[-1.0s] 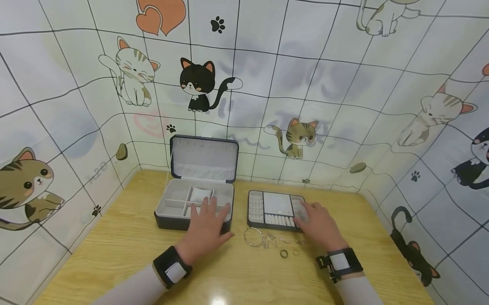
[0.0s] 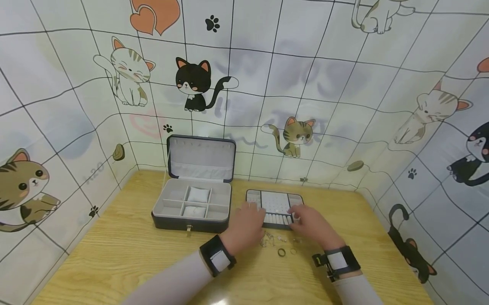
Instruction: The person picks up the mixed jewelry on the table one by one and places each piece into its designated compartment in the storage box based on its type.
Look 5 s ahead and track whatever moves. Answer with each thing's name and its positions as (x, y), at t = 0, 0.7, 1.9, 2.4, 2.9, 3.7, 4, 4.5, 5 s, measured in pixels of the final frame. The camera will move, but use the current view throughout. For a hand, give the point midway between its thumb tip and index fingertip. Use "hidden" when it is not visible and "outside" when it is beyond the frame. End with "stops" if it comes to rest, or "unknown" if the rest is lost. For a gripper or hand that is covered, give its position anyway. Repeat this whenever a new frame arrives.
small silver stud earring: (296, 241) (296, 241) hidden hidden hidden hidden hidden hidden (286, 226)
right hand: (293, 220) (294, 229) (300, 239) (300, 239) (302, 241) (302, 239) (296, 239) (291, 235) (290, 229)

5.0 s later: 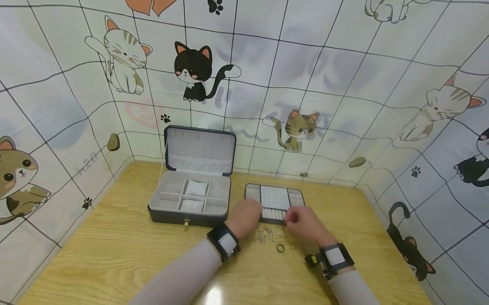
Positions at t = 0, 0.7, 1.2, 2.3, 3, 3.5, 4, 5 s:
small silver stud earring: (286, 222) (288, 218) (285, 208) (283, 203) stops
right hand: (290, 225) (294, 217) (290, 209) (286, 203) stops

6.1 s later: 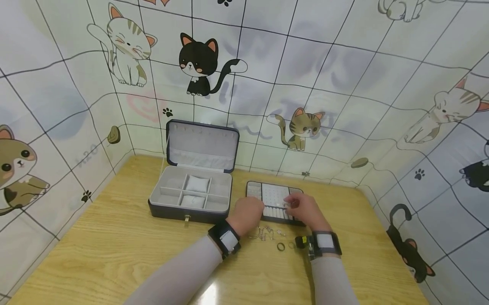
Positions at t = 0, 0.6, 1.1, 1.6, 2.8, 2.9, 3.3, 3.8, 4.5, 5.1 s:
right hand: (288, 207) (287, 218) (285, 227) (285, 232) (286, 232) (286, 232) (285, 232) (285, 230) (283, 226) (280, 228)

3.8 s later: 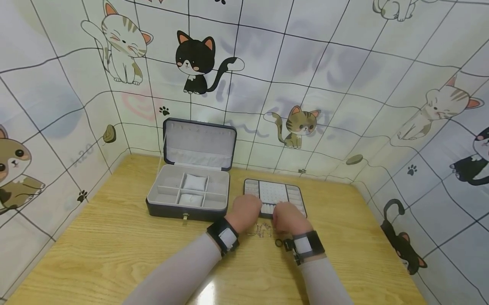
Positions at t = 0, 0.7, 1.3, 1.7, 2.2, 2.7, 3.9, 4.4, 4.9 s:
small silver stud earring: hidden hidden hidden hidden hidden (278, 219) (286, 201) (288, 196) (287, 196)
right hand: (282, 227) (280, 223) (278, 225) (278, 230) (282, 231) (284, 222) (290, 199) (292, 194) (292, 192)

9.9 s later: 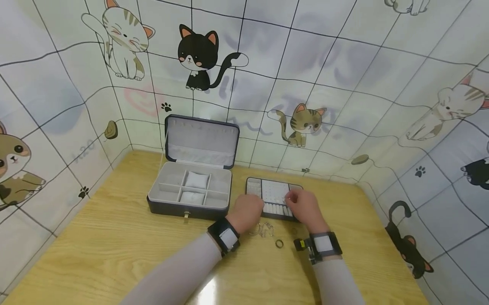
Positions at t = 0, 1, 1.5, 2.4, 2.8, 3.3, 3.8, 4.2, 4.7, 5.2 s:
thin gold ring: (291, 243) hidden hidden hidden hidden hidden (290, 217) (290, 214) (294, 208) (292, 207)
right hand: (290, 200) (296, 222) (301, 227) (298, 225) (296, 223) (295, 224) (294, 219) (293, 214) (297, 207) (294, 206)

